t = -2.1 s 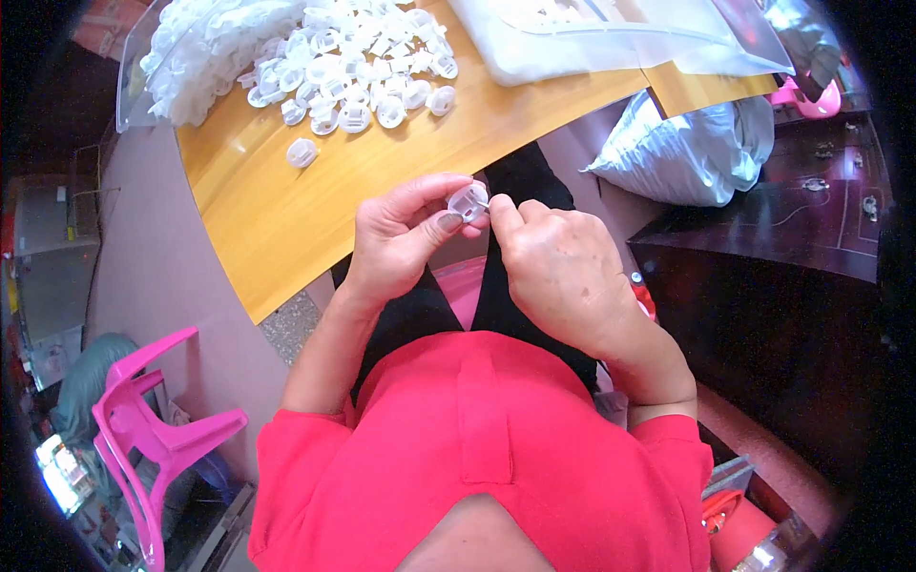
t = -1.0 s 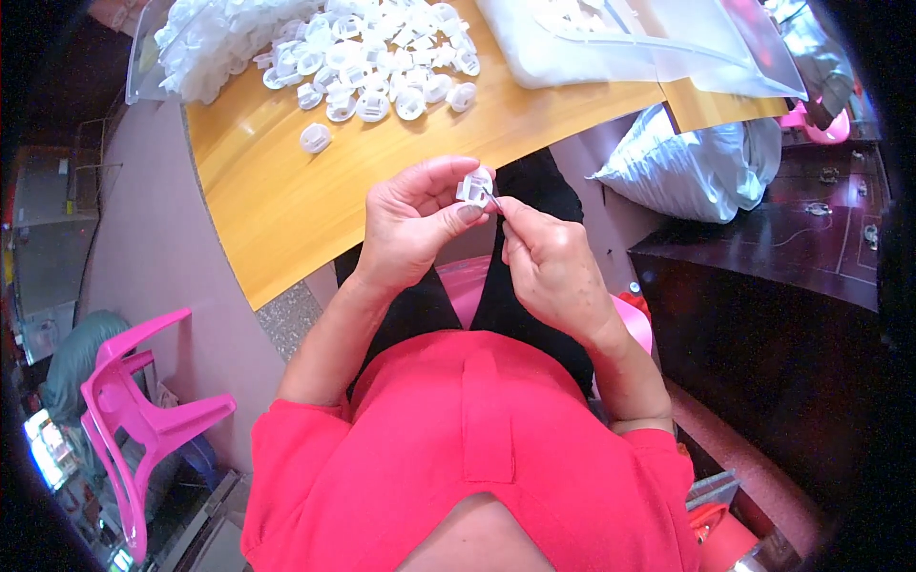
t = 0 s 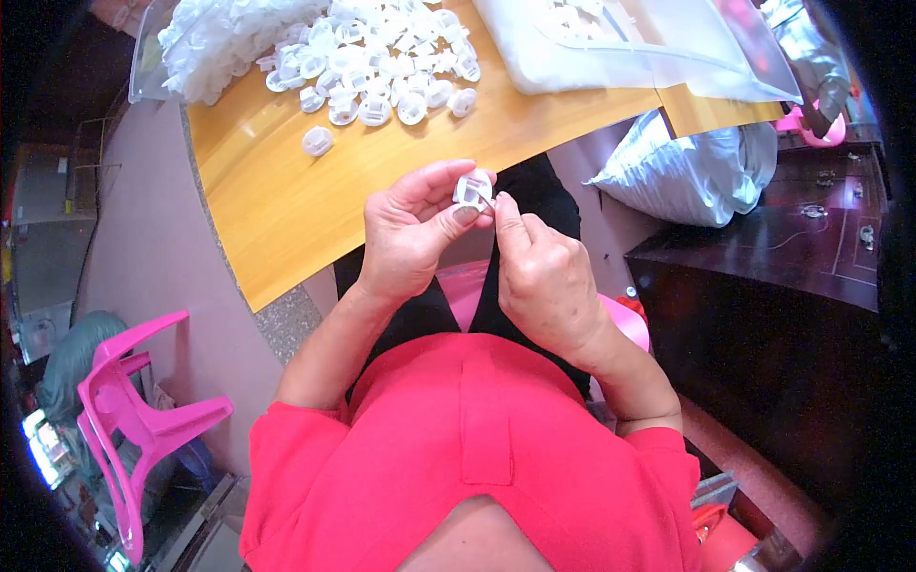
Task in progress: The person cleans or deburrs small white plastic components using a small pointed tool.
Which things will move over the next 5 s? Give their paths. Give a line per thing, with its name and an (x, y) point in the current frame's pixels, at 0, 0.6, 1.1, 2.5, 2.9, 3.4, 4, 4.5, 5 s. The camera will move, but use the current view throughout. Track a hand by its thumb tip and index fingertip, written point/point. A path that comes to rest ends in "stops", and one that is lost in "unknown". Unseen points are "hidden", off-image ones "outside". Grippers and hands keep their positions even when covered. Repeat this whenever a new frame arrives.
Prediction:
small pointed metal tool: (491, 203) (489, 227) (504, 205) (493, 219) (493, 208) (483, 215) (481, 217) (473, 166) (500, 179)
round white plastic component: (474, 192) (480, 215) (476, 202) (471, 209) (460, 195) (392, 123) hidden hidden hidden
round white plastic component: (318, 142) (318, 142) (318, 142) (318, 142) (318, 142) hidden hidden (453, 186) (472, 199)
left hand: (475, 211)/(474, 165) (481, 225)/(487, 193) (458, 195)/(482, 180) (450, 199)/(483, 186) (431, 187)/(469, 168) (376, 114)/(388, 100) (320, 131)/(308, 114) (447, 185)/(452, 168) (460, 194)/(473, 160)
right hand: (506, 247)/(508, 199) (526, 248)/(515, 209) (546, 236)/(524, 195) (537, 245)/(521, 229) (523, 238)/(518, 221) (512, 241)/(511, 229) (505, 236)/(500, 226) (479, 198)/(471, 182) (519, 217)/(510, 180)

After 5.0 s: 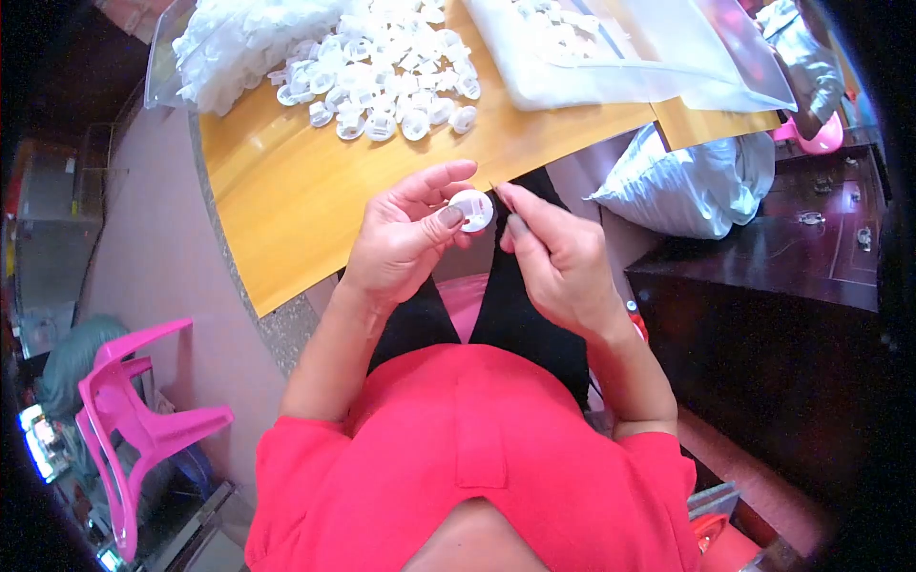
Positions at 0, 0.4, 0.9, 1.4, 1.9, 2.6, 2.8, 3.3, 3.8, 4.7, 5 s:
small pointed metal tool: (497, 192) (490, 222) (488, 221) (489, 218) (500, 209) (500, 212) (498, 215) (500, 229) (500, 224) (494, 220) (493, 220)
round white plastic component: (471, 210) (471, 209) (474, 209) (476, 209) (484, 205) (481, 208) (480, 210) (486, 228) (479, 219) (476, 212) (477, 210)
left hand: (459, 205)/(471, 174) (462, 216)/(473, 183) (458, 213)/(472, 186) (467, 218)/(474, 188) (463, 202)/(478, 184) (464, 205)/(477, 182) (466, 208)/(480, 188) (484, 224)/(493, 210) (461, 207)/(484, 192) (469, 217)/(478, 183) (471, 218)/(479, 184)
right hand: (514, 227)/(505, 192) (516, 257)/(495, 214) (518, 260)/(499, 213) (518, 254)/(498, 211) (525, 242)/(507, 208) (531, 248)/(513, 209) (528, 249)/(511, 212) (535, 263)/(527, 240) (538, 261)/(531, 242) (520, 247)/(502, 226) (516, 250)/(501, 221)

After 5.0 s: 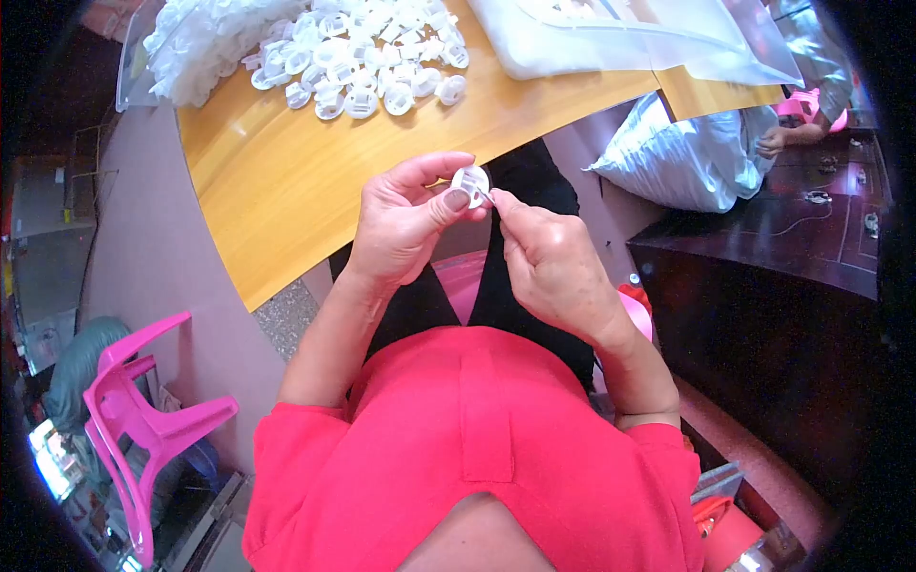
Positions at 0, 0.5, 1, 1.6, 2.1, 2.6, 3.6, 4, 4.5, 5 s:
small pointed metal tool: (488, 197) (486, 201) (487, 191) (486, 200) (487, 228) (506, 201) (482, 226) (488, 213) (496, 218) (497, 209)
round white plastic component: (469, 187) (470, 191) (465, 178) (467, 185) (481, 213) (472, 200) (474, 217) (475, 205) (474, 209) (473, 196)
left hand: (463, 197)/(471, 159) (465, 198)/(473, 163) (459, 195)/(458, 153) (462, 203)/(463, 158) (482, 213)/(487, 193) (451, 185)/(479, 177) (472, 200)/(484, 202) (462, 183)/(484, 187) (452, 178)/(478, 187) (448, 177)/(474, 174)
right hand: (514, 229)/(496, 199) (515, 242)/(498, 197) (507, 225)/(495, 184) (514, 238)/(501, 184) (525, 244)/(512, 207) (552, 240)/(528, 190) (514, 256)/(518, 247) (524, 244)/(520, 230) (541, 248)/(520, 211) (532, 245)/(530, 232)

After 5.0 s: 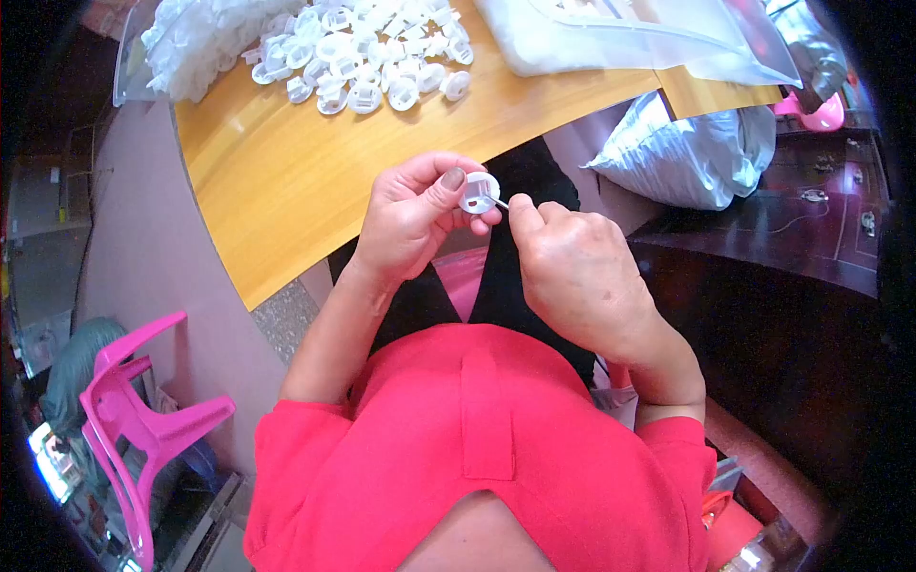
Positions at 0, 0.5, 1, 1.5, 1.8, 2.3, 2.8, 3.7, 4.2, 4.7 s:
small pointed metal tool: (502, 204) (495, 198) (497, 190) (506, 197) (498, 197) (498, 205) (489, 209) (503, 147) (498, 151) (482, 169)
round white plastic component: (478, 192) (478, 188) (468, 183) (471, 181) (466, 176) hidden hidden hidden hidden hidden
round white plastic component: (299, 89) (299, 89) (299, 89) (299, 89) (299, 89) (299, 89) (295, 88) (487, 185) (490, 190) (495, 213)
left hand: (453, 173)/(479, 169) (456, 177)/(476, 168) (447, 163)/(471, 165) (441, 162)/(465, 160) (437, 160)/(459, 156) unknown
right hand: (537, 241)/(536, 228) (523, 232)/(523, 221) (530, 222)/(528, 214) (538, 227)/(527, 207) (530, 227)/(517, 205) (528, 230)/(519, 217) (515, 227)/(508, 219) (504, 186)/(496, 158) (511, 188)/(505, 157) (504, 204)/(495, 179)

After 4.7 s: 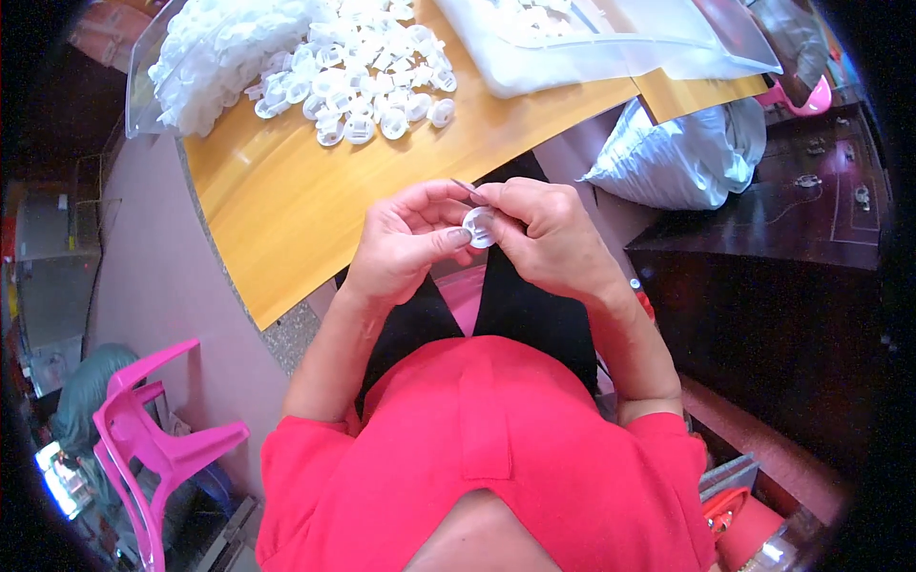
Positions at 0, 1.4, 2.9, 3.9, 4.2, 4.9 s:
small pointed metal tool: (468, 189) (479, 223) (485, 211) (495, 228) (491, 223) (485, 226)
round white plastic component: (481, 227) (460, 212) (465, 206) (481, 229) (471, 215) (473, 225)
left hand: (464, 232)/(472, 189) (464, 234)/(466, 183) (439, 199)/(467, 175) (464, 220)/(486, 205) (447, 204)/(475, 190) (459, 217)/(476, 200)
right hand: (490, 219)/(480, 197) (513, 259)/(490, 216) (514, 250)/(499, 211) (535, 260)/(511, 227) (530, 263)/(513, 216) (514, 253)/(515, 226)

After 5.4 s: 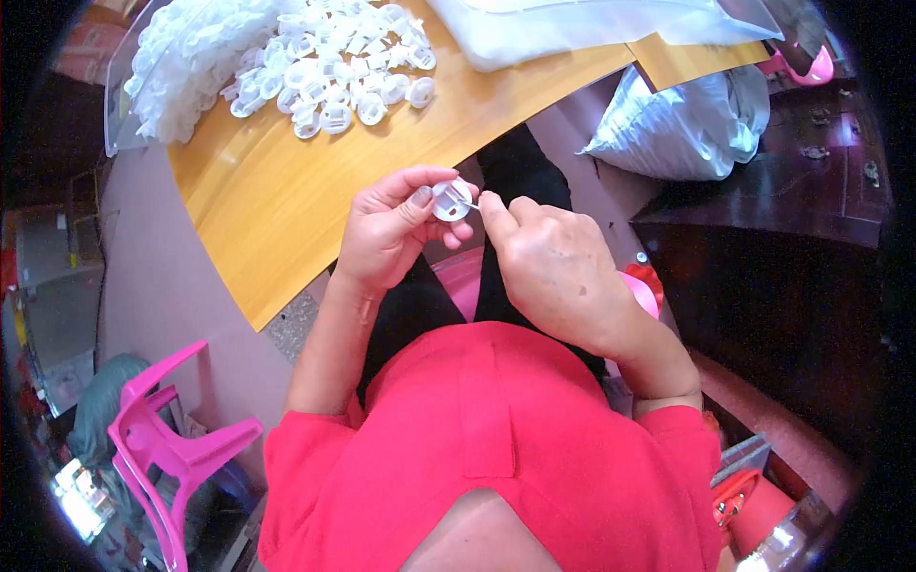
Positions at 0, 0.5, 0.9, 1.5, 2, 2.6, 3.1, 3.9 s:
small pointed metal tool: (474, 206) (473, 206) (474, 204) (473, 202) (470, 207) (475, 228) (468, 216) (468, 225)
round white plastic component: (451, 200) (455, 203) (450, 189) (450, 189) (454, 194) (470, 212) (448, 208) (455, 218)
left hand: (429, 193)/(454, 176) (432, 195)/(455, 173) (429, 190)/(449, 160) (438, 190)/(452, 160) (441, 192)/(453, 164) (462, 203)/(469, 189) (429, 189)/(458, 184) (445, 199)/(466, 199)
right hand: (514, 245)/(499, 210) (505, 238)/(499, 210) (505, 229)/(487, 211) (494, 230)/(470, 210) (496, 241)/(483, 210) (507, 239)/(507, 222) (514, 242)/(488, 200) (504, 247)/(497, 222)

